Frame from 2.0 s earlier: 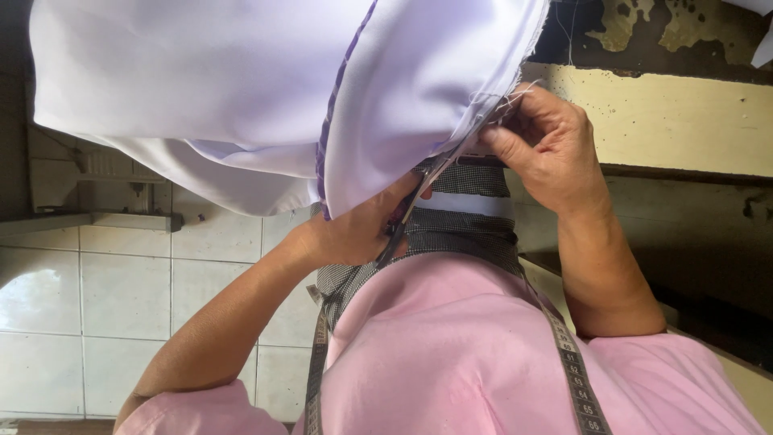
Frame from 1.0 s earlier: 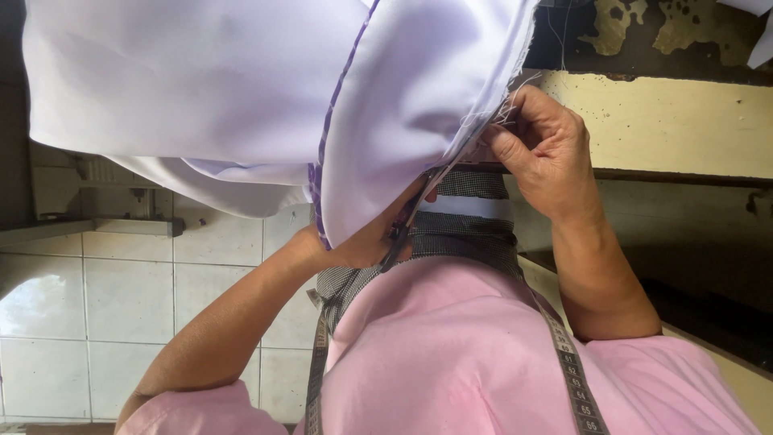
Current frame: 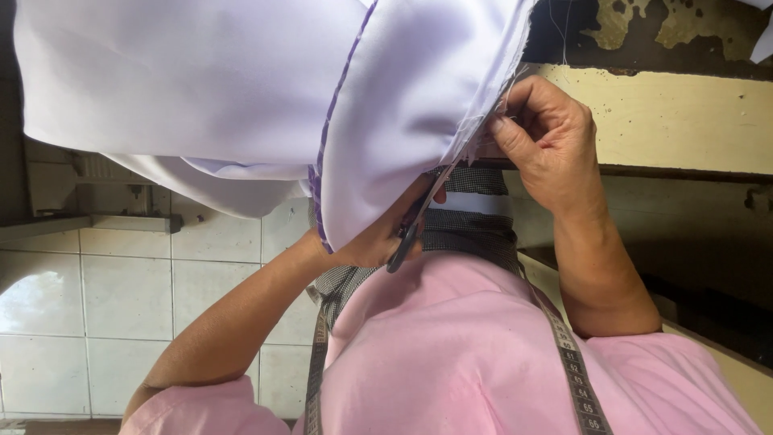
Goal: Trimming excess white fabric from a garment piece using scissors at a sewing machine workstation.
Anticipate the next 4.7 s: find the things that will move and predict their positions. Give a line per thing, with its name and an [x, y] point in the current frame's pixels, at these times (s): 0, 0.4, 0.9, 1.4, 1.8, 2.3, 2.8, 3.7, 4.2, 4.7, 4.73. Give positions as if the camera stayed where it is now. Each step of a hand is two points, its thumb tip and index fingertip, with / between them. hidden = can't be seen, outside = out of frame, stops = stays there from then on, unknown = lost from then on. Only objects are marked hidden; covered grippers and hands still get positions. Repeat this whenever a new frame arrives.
metal scissors with black handles: [435, 187] [441, 189] [439, 188] [433, 198] [372, 182] [315, 217] [393, 220] [424, 183] [422, 173] stops
white garment with purple piping: [272, 103] [274, 102] [275, 99] [280, 106] [279, 99] [277, 82] [237, 126] [247, 129] [242, 124] stops
frayed white fabric strip: hidden [468, 156] [468, 156] [495, 145] [496, 146] [490, 156] [483, 168] [492, 160] [488, 158] stops
left hand: [416, 237]/[442, 205] [424, 254]/[451, 163] [423, 247]/[441, 178] [414, 271]/[438, 232] [404, 279]/[412, 214] [359, 304]/[360, 236] [402, 306]/[412, 244] [420, 257]/[440, 207] [418, 247]/[437, 200] [413, 242]/[433, 199] [413, 242]/[433, 199]
right hand: [485, 117]/[493, 118] [470, 127]/[482, 134] [486, 126]/[496, 132] [499, 87]/[504, 69] [494, 72]/[516, 32] [467, 44]/outside [421, 71]/outside [463, 84]/[458, 17] [443, 93]/outside [452, 90]/outside [453, 90]/outside

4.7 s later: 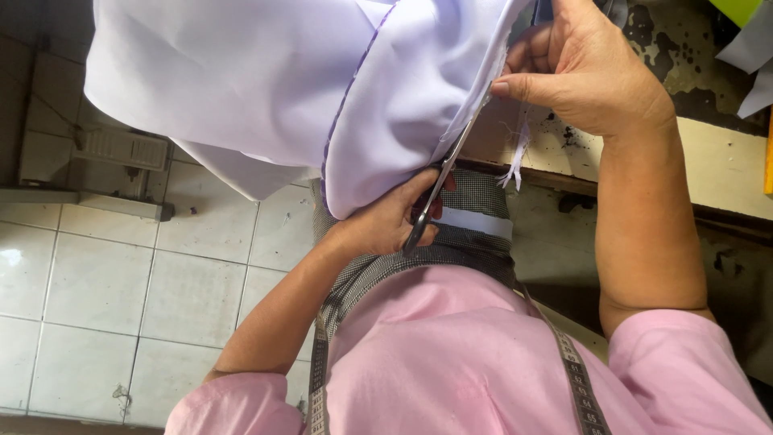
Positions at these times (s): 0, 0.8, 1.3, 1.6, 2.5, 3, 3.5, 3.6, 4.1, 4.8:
metal scissors with black handles: [447, 167] [450, 180] [445, 197] [442, 209] [443, 204] [448, 197] [454, 194] stops
white garment with purple piping: [296, 87] [305, 93] [311, 100] [312, 101] [320, 95] [325, 90] [330, 89] stops
frayed white fabric strip: [519, 151] [518, 152] [516, 159] [515, 165] [516, 170] [514, 173] [510, 177] [509, 178] [522, 156] [520, 160]
left hand: [432, 231]/[454, 194] [435, 249]/[451, 209] [425, 264]/[449, 229] [417, 276]/[443, 239] [413, 271]/[442, 234] [421, 265]/[447, 230] [427, 261]/[456, 224] [428, 261]/[457, 227] [424, 261]/[452, 221] [428, 258]/[459, 210]
right hand: [494, 88]/outside [491, 106]/[512, 16] [514, 110]/[534, 53] [499, 120]/[504, 82] [494, 132]/[499, 91] [492, 139]/[498, 99] [491, 148]/[499, 114] [490, 151]/[499, 115] [520, 113]/[539, 79] [521, 122]/[540, 84]

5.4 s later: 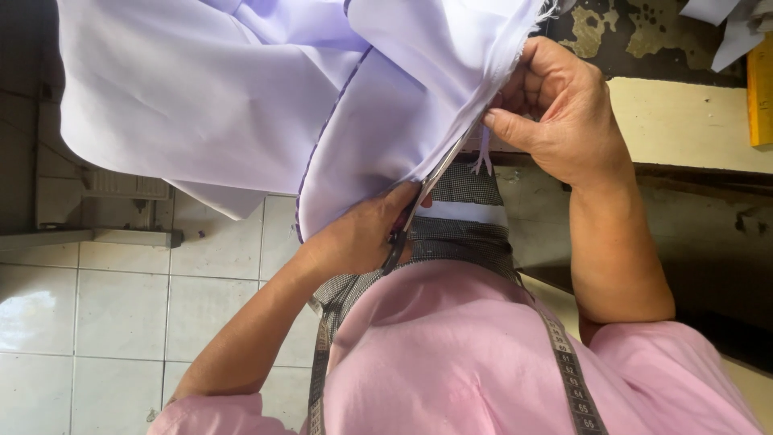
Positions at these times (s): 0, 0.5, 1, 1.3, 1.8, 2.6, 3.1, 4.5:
metal scissors with black handles: [424, 191] [426, 190] [428, 186] [427, 186] [429, 183] [433, 183] [434, 181] [445, 185]
frayed white fabric strip: [484, 149] [484, 156] [481, 165] [481, 163] [484, 150] [486, 156] [488, 156] [480, 161]
left hand: [400, 250]/[425, 210] [400, 249]/[425, 211] [407, 249]/[436, 197] [405, 247]/[427, 204] [406, 244]/[420, 197] [411, 244]/[441, 193] [409, 239]/[434, 198] [423, 250]/[448, 206]
right hand: [478, 113]/[488, 77] [476, 131]/[478, 99] [464, 140]/[473, 105] [465, 135]/[470, 99] [481, 119]/[495, 80] [471, 129]/[482, 92] [481, 128]/[488, 92] [476, 143]/[480, 111]

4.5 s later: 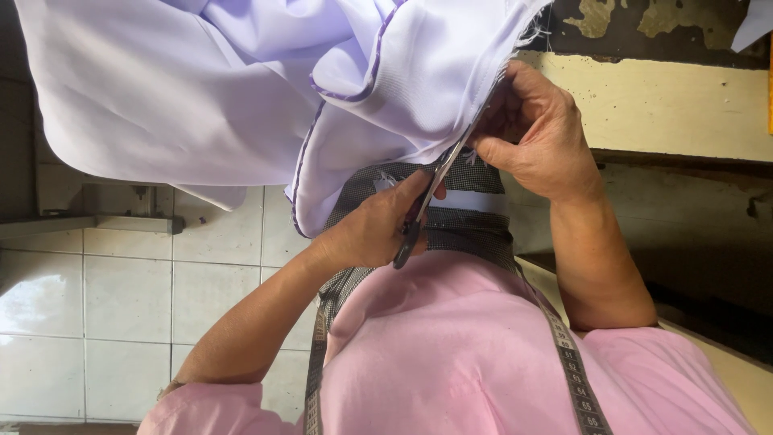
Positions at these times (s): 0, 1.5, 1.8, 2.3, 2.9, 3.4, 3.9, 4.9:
metal scissors with black handles: [436, 179] [430, 178] [433, 173] [433, 176] [433, 177] [430, 179] [340, 98] [278, 77]
white garment with purple piping: [275, 97] [278, 92] [278, 91] [278, 89] [279, 87] [280, 83] [236, 113] [248, 148]
frayed white fabric strip: [471, 155] [481, 135] [481, 137] [480, 138] [480, 138] [483, 136] [473, 129] [546, 181]
left hand: [413, 245]/[439, 200] [407, 243]/[432, 196] [415, 237]/[435, 179] [415, 236]/[438, 198] [410, 233]/[434, 197] [402, 246]/[431, 207] [357, 179]/[359, 99] [320, 96]/[317, 86]
right hand: [468, 135]/[471, 101] [483, 97]/[492, 64] [481, 103]/[490, 65] [479, 109]/[487, 72] [475, 110]/[486, 89] [484, 98]/[487, 76] [430, 12]/outside [553, 193]/[547, 189]

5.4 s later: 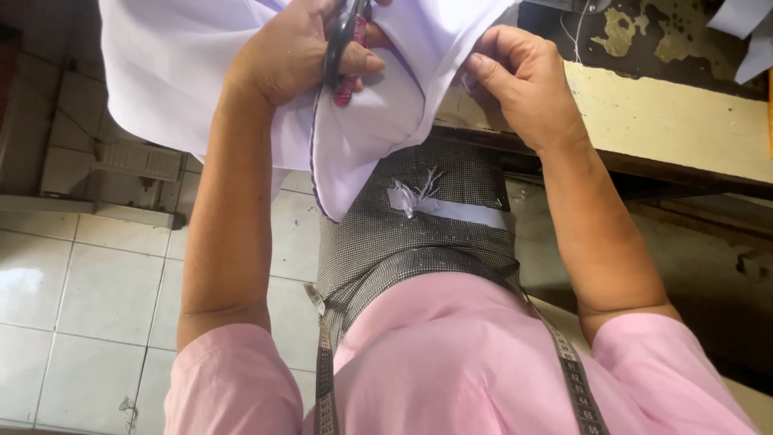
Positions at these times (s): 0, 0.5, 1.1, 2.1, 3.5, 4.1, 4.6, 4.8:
metal scissors with black handles: [347, 34] [350, 35] [387, 66] [445, 143] [440, 138] [445, 125] [454, 111] [418, 66]
white garment with purple piping: [300, 97] [306, 81] [315, 67] [324, 67] [330, 66] [325, 58] stops
left hand: [383, 67]/[370, 32] [388, 72]/[383, 10] [407, 157]/[416, 82] [422, 208]/[443, 167] [406, 201]/[430, 165] [419, 204]/[448, 162] [427, 187]/[452, 143] [426, 153]/[439, 93]
right hand: [467, 59]/[463, 65] [492, 63]/[490, 71] [518, 66]/[517, 67] [523, 62]/[523, 63] [527, 62]/[530, 67] [526, 35]/[522, 37] [537, 24]/[533, 30] [586, 97]/[572, 107]

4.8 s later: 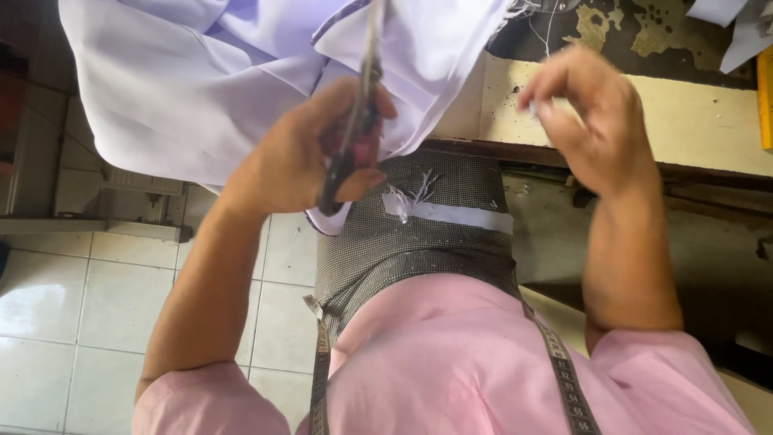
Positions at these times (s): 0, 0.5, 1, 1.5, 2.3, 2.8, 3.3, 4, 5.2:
metal scissors with black handles: [364, 97] [274, 43] [308, 61] [207, 133] [369, 88] [304, 93] [328, 149] [333, 147] [334, 161]
white garment with purple piping: [266, 94] [297, 94] [292, 81] [292, 95] [452, 172] [452, 152] [446, 153] [430, 157] [417, 163]
left hand: [382, 180]/[387, 122] [322, 86]/outside [347, 137]/[327, 56] [322, 208]/[257, 137] [428, 122]/[388, 61] [333, 170]/[305, 91] [287, 212]/[303, 174] [286, 206]/[304, 168] [287, 215]/[309, 192]
right hand: [547, 109]/[535, 120] [526, 223]/[514, 204] [474, 17]/[483, 6] [436, 17]/outside [492, 101]/[493, 53] [453, 82]/[450, 24] [431, 84]/[436, 35] [423, 97]/[414, 14] [412, 116]/[408, 17]

